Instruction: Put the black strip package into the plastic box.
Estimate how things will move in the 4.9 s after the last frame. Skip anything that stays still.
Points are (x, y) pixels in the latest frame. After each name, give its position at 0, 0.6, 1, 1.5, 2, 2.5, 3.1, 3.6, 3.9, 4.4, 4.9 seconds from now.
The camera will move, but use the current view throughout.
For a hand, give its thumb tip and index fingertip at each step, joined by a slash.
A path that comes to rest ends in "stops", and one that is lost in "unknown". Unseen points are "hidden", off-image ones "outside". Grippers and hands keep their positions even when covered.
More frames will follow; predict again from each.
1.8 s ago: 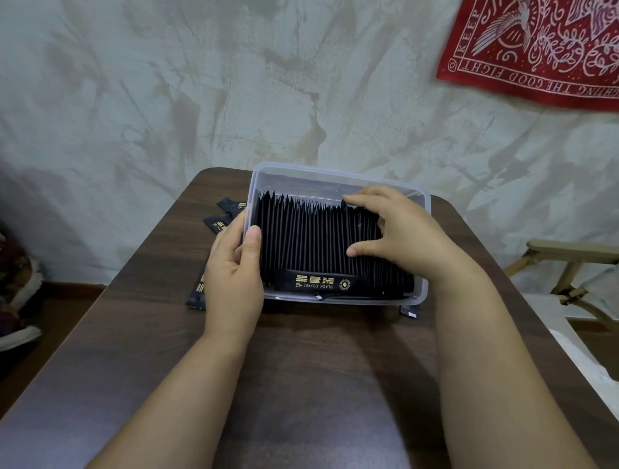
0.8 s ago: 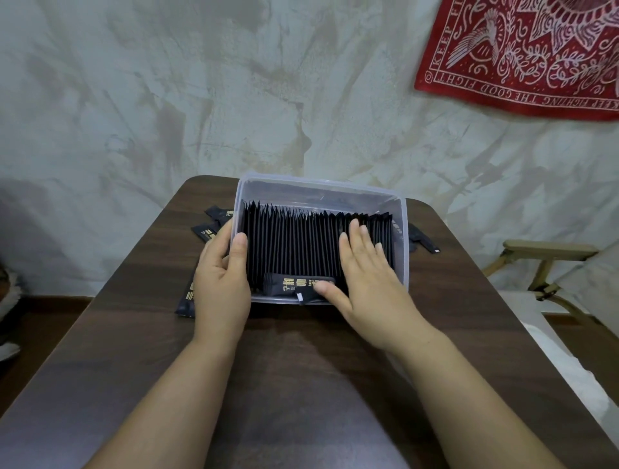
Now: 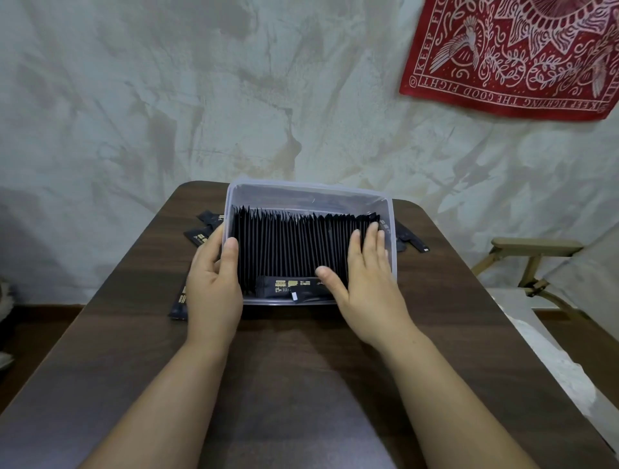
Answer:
black coffee stick packet: (317, 293) (317, 293) (317, 293) (337, 295) (340, 203) (322, 202) (333, 186) (325, 188) (321, 206) (314, 238) (312, 240)
right hand: (319, 268)/(353, 223) (312, 283)/(329, 228) (308, 288)/(308, 241) (328, 303)/(320, 287) (335, 209)/(340, 208) (319, 205)/(327, 211) (332, 190)/(339, 193) (325, 193)/(331, 198) (322, 212)/(328, 214) (303, 238)/(316, 237) (308, 243)/(307, 195)

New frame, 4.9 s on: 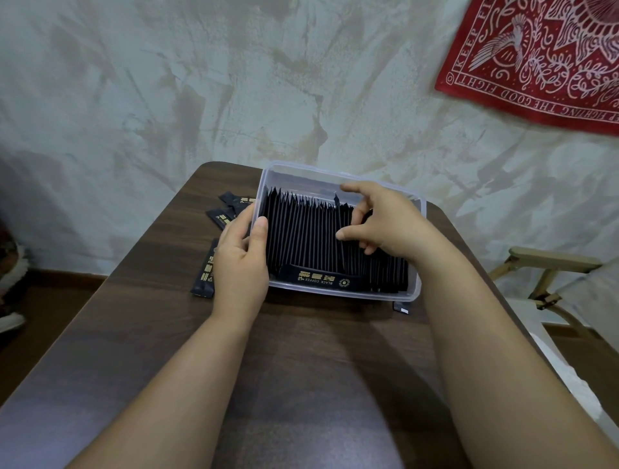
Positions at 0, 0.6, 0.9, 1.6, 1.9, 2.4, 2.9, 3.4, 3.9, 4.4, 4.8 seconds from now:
clear plastic box of black packets: (339, 232) (340, 232) (339, 232) (339, 232) (340, 233) (339, 232) (336, 233) (337, 233) (340, 234) (348, 243) (353, 260)
black coffee stick packet: (321, 278) (321, 278) (321, 278) (321, 278) hidden hidden hidden hidden (327, 285) (348, 244) (337, 268)
left hand: (257, 217)/(267, 195) (258, 218)/(268, 197) (258, 218)/(267, 197) (257, 219)/(268, 199) (259, 218)/(267, 199) (259, 219)/(265, 201) (258, 218)/(267, 198) (258, 218)/(268, 200) (257, 217)/(270, 203) (265, 227)/(272, 211) (273, 268)/(271, 213)
right hand: (336, 233)/(338, 185) (336, 258)/(334, 196) (336, 258)/(332, 197) (338, 254)/(347, 195) (368, 271)/(366, 197) (362, 277)/(367, 196) (360, 264)/(368, 193) (355, 269)/(353, 207) (335, 294)/(320, 276) (344, 237)/(352, 245) (330, 260)/(338, 269)

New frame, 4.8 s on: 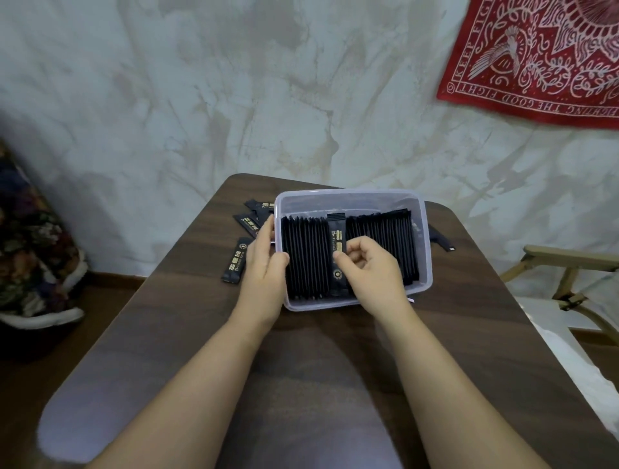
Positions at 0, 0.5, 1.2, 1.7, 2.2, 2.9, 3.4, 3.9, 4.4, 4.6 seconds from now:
clear plastic box of black packets: (352, 249) (342, 269) (348, 271) (348, 271) (335, 275) (281, 216) (286, 187) (314, 211) (319, 215) (319, 216)
black coffee stick packet: (338, 254) (284, 271) (276, 280) hidden hidden hidden hidden hidden hidden hidden
bunch of black coffee packets: hidden hidden hidden hidden hidden hidden (361, 250) (359, 291) (351, 297) (352, 292)
black coffee stick packet: hidden hidden hidden hidden hidden hidden (325, 245) (295, 288) (280, 320) (280, 320)
black coffee stick packet: hidden hidden hidden hidden hidden hidden (340, 264) (328, 313) (320, 310) (320, 310)
black coffee stick packet: hidden hidden hidden hidden hidden hidden (378, 289) (387, 339) (392, 336) (392, 336)
left hand: (285, 254)/(284, 212) (262, 273)/(257, 225) (274, 249)/(261, 225) (264, 252)/(263, 227) (262, 260)/(254, 225) (208, 205)/(213, 192) (225, 175)/(232, 169) (257, 199)/(253, 186) (263, 205)/(254, 189) (265, 206)/(255, 188)
right hand: (334, 250)/(341, 257) (279, 279)/(284, 276) (273, 314)/(276, 296) (293, 317)/(288, 294) (393, 293)/(429, 250) (353, 244)/(363, 223) (357, 262)/(366, 233) (349, 319)/(347, 263) (338, 313)/(337, 286) (345, 303)/(342, 290)

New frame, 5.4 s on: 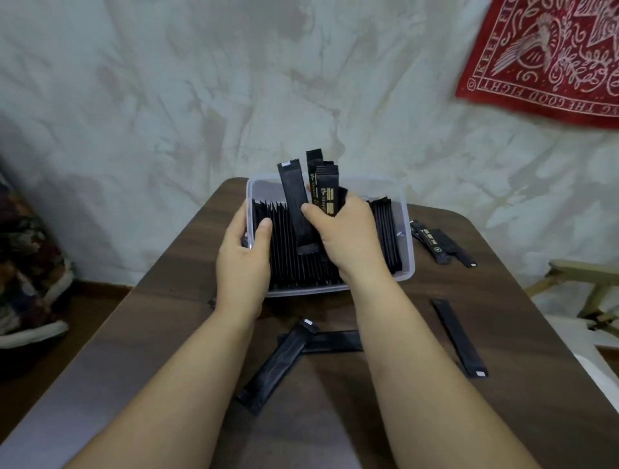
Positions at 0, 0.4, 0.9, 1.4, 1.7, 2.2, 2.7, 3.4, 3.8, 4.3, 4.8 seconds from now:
bunch of black coffee packets: (314, 198) (293, 225) (308, 234) (317, 210) (308, 230) (298, 237) (305, 234) (304, 233) (310, 235) (337, 228) (315, 238)
left hand: (262, 218)/(251, 195) (262, 217)/(254, 195) (269, 213)/(260, 195) (262, 216)/(260, 191) (262, 215)/(258, 192) (263, 214)/(259, 194) (266, 214)/(257, 194) (284, 217)/(265, 196) (271, 218)/(263, 195) (273, 220)/(262, 195) (278, 220)/(263, 198)
right hand: (302, 203)/(304, 192) (273, 236)/(282, 229) (279, 238)/(278, 235) (291, 203)/(303, 190) (292, 238)/(296, 215) (272, 238)/(275, 220) (278, 232)/(282, 231) (281, 236)/(283, 232) (284, 228)/(283, 238) (318, 212)/(313, 224) (287, 233)/(284, 231)

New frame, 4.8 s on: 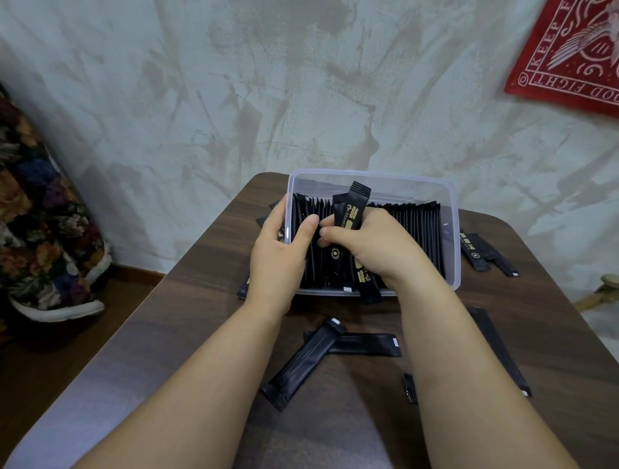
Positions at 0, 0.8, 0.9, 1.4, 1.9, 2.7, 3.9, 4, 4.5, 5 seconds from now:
clear plastic box of black packets: (372, 232) (372, 232) (371, 232) (372, 232) (371, 232) (371, 234) (377, 237) (376, 236) (342, 223) (237, 188)
bunch of black coffee packets: (348, 235) (350, 226) (353, 224) (334, 236) (325, 234) hidden hidden hidden hidden hidden
left hand: (311, 215)/(297, 192) (304, 213)/(292, 191) (305, 212)/(293, 190) (305, 213)/(293, 190) (303, 210)/(293, 190) (298, 206)/(295, 189) (338, 219)/(309, 185) (332, 219)/(306, 186) (296, 201)/(271, 178) (178, 166)/(157, 147)
right hand: (320, 228)/(317, 227) (311, 238)/(330, 208) (319, 228)/(339, 203) (315, 238)/(337, 202) (309, 230)/(328, 218) (308, 244)/(324, 232) (325, 270)/(331, 258) (324, 270)/(331, 256) (349, 265)/(350, 252) (235, 318)/(233, 278)

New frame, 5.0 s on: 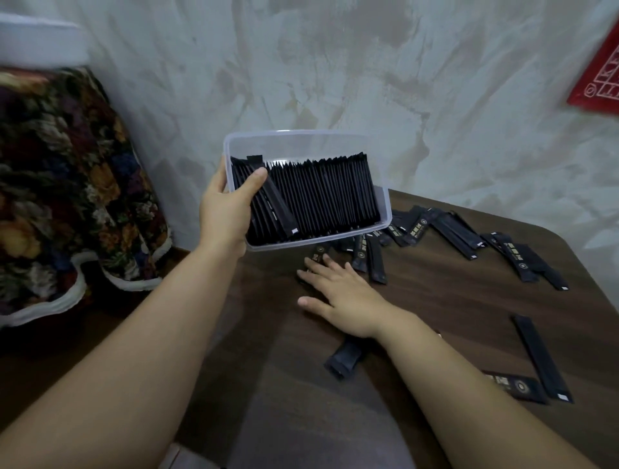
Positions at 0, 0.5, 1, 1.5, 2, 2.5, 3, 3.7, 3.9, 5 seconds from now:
clear plastic box of black packets: (307, 190) (315, 178) (315, 162) (315, 151) (331, 171) (358, 191) (362, 197) (402, 215) (415, 219) (437, 235)
bunch of black coffee packets: (366, 253) (367, 237) (365, 236) (374, 248) (411, 333) stops
bunch of black coffee packets: (455, 232) (455, 232) (455, 232) (455, 232) (455, 232) (451, 229) (436, 267) (442, 310) (431, 309) (436, 312)
left hand: (264, 169)/(244, 153) (276, 163)/(255, 150) (277, 145)/(257, 132) (280, 136)/(264, 123) (296, 154)/(278, 143) (323, 175)/(306, 160) (330, 181)/(313, 164) (371, 198)/(343, 183) (379, 204)/(352, 185) (395, 222)/(356, 181)
right hand: (297, 300)/(294, 266) (337, 268)/(345, 236) (359, 257)/(361, 228) (356, 269)/(352, 237) (374, 229)/(380, 214) (442, 245)/(439, 227) (449, 275)/(436, 254) (458, 335)/(438, 287) (433, 367)/(411, 286) (464, 284)/(508, 239)

